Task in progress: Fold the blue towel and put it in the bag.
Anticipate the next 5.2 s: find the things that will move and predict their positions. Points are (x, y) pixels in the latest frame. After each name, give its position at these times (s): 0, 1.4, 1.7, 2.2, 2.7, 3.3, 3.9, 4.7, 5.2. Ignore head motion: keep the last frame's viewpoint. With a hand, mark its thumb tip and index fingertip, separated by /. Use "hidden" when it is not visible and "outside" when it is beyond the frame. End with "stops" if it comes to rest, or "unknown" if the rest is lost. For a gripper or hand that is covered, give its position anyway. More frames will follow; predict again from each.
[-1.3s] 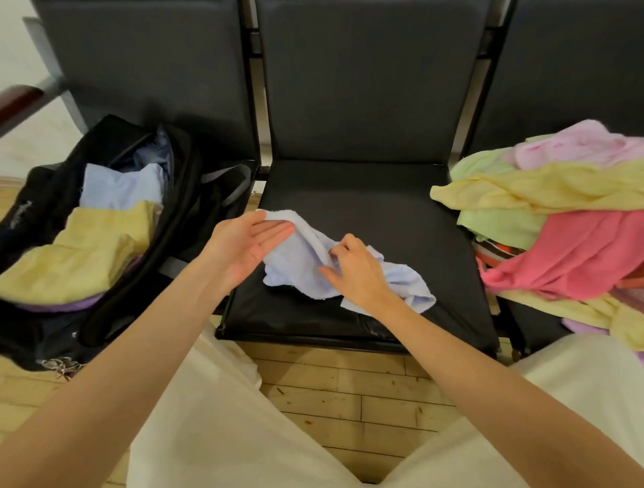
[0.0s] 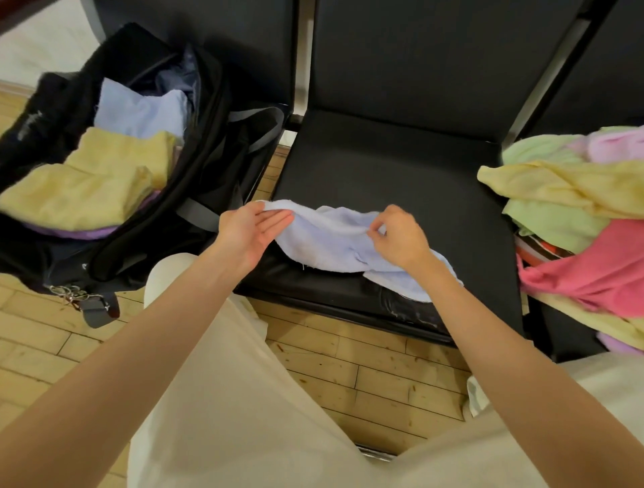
light blue towel: (342, 246) (379, 237) (380, 229) (404, 210) (433, 224) (467, 168) (474, 37) (383, 233) (386, 236)
left hand: (268, 207)/(274, 208) (278, 166)/(289, 170) (267, 150)/(277, 152) (271, 89)/(282, 96) (246, 71)/(262, 81) outside outside (254, 264)/(265, 263) (333, 285)/(341, 274)
right hand: (375, 227)/(376, 234) (474, 235)/(465, 242) (496, 243)/(489, 246) (562, 160)/(547, 168) outside/(643, 161) outside outside (454, 320)/(459, 323) (470, 315)/(466, 306)

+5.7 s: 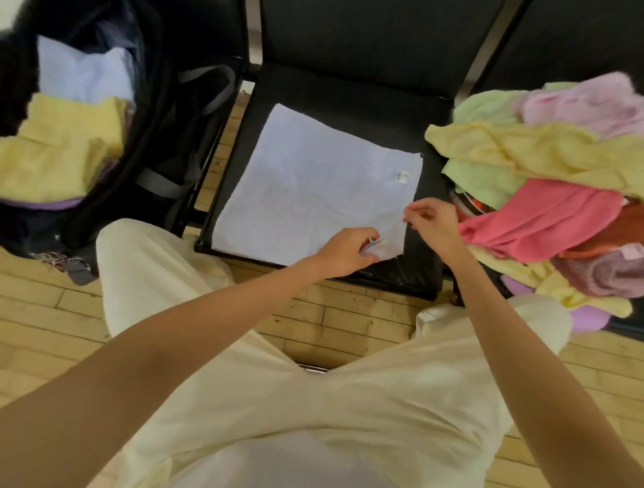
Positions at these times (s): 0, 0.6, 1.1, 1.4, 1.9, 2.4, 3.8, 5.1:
light blue towel: (317, 191) (320, 196) (318, 201) (299, 202) (293, 200) (302, 201) (308, 224) (315, 207)
left hand: (379, 256)/(375, 248) (368, 265)/(360, 262) (322, 266)/(316, 265) (262, 249)/(251, 250) (240, 240)/(243, 226) (261, 256)/(274, 240) (267, 258)/(268, 262) (276, 250)/(289, 226)
right hand: (406, 213)/(407, 210) (410, 180)/(434, 175) (370, 139)/(376, 141) (302, 126)/(306, 128) (288, 161)/(293, 166) (327, 258)/(336, 269) (358, 263)/(350, 260) (350, 255)/(340, 227)

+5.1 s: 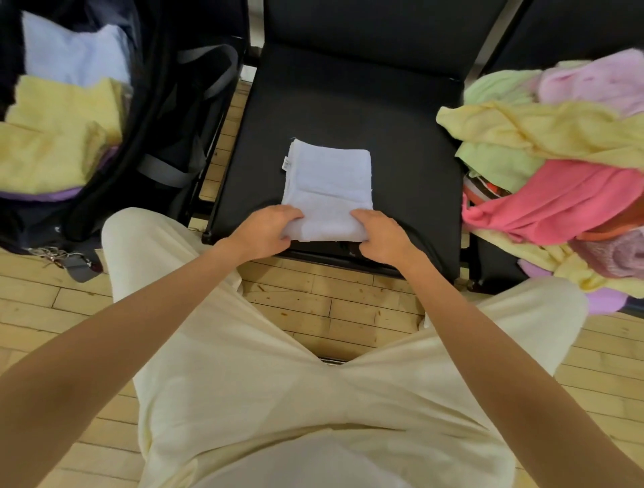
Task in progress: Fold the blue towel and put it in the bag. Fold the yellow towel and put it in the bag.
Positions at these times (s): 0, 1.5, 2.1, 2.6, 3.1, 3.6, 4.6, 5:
light blue towel: (328, 193) (334, 206) (193, 158) (5, 31) (54, 24) (46, 8) hidden hidden
yellow towel: (548, 131) (548, 131) (548, 131) (548, 131) (548, 131) (548, 131) (548, 131) (621, 144)
left hand: (289, 239)/(301, 213) (303, 208)/(292, 200) (160, 162)/(148, 145) outside (22, 28)/(11, 11) (79, 36)/outside (473, 161)/(484, 127) (566, 167)/(575, 142)
right hand: (365, 243)/(353, 213) (358, 213)/(374, 212) (248, 156)/(267, 115) (119, 76)/(98, 58) (116, 45)/(107, 33) (155, 38)/(159, 27) (610, 173)/(643, 132) (634, 174)/(627, 168)

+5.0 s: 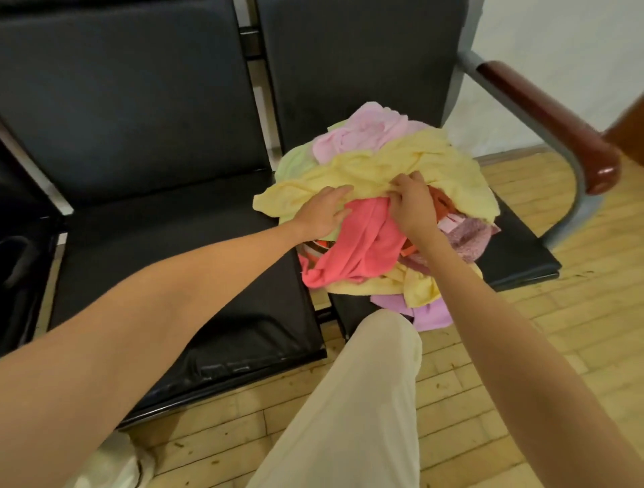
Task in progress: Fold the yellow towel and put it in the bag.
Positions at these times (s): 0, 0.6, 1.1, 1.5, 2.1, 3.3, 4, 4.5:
yellow towel: (387, 171) (364, 191) (222, 309) (186, 321) (171, 325) (81, 334) (63, 375) (51, 379)
left hand: (350, 210)/(349, 187) (243, 183)/(251, 195) (85, 337)/(95, 341) (116, 387)/(120, 356) (76, 312)/(79, 337) outside outside outside
right hand: (397, 194)/(393, 190) (307, 182)/(310, 176) (222, 306)/(234, 305) (166, 328)/(167, 321) (185, 329)/(187, 326) (175, 258)/(165, 275) (154, 407)/(149, 397) (148, 405)/(153, 396)

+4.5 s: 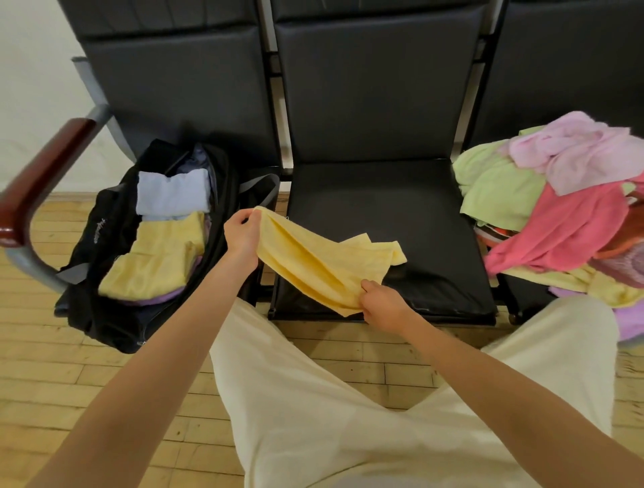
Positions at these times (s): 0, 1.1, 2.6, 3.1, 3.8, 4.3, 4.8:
yellow towel: (324, 266) (365, 233) (389, 144) (389, 172) (377, 245) (374, 242) (371, 239)
left hand: (256, 213)/(262, 209) (262, 210)/(263, 213) (284, 62)/(298, 64) (301, 160)/(310, 163) (293, 291)/(297, 289) (413, 307)/(414, 286) (426, 286)/(421, 290)
right hand: (363, 308)/(363, 304) (453, 192)/(449, 183) (514, 82)/(504, 85) (485, 178)/(476, 182) (442, 290)/(439, 294) (461, 276)/(452, 280) (453, 235)/(453, 237)

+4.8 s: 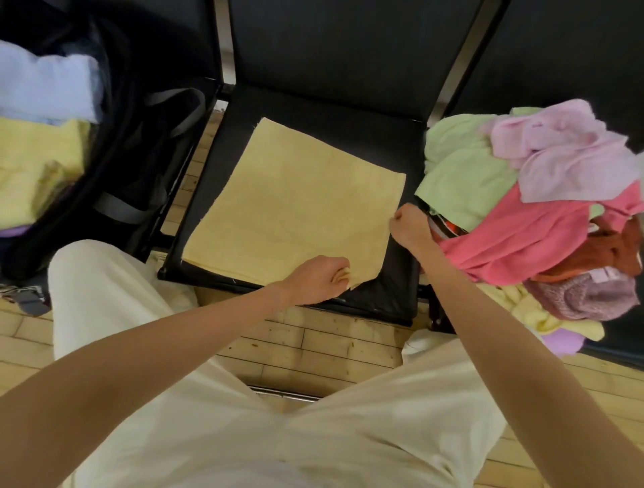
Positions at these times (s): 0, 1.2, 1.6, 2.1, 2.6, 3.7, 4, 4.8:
yellow towel: (300, 206) (270, 217) (262, 219) (265, 216) (270, 212) (296, 246) (294, 245) (287, 259)
left hand: (346, 277)/(340, 279) (246, 268)/(235, 275) (204, 261)/(201, 254) (218, 271)/(232, 263) (242, 292)/(230, 271) (253, 243)/(250, 224) (251, 284)/(264, 256) (245, 234)/(248, 223)
right hand: (396, 221)/(397, 222) (298, 148)/(301, 149) (261, 153)/(261, 163) (289, 291)/(283, 280) (289, 272)/(292, 271) (327, 264)/(340, 264) (302, 302)/(315, 275) (332, 251)/(331, 252)

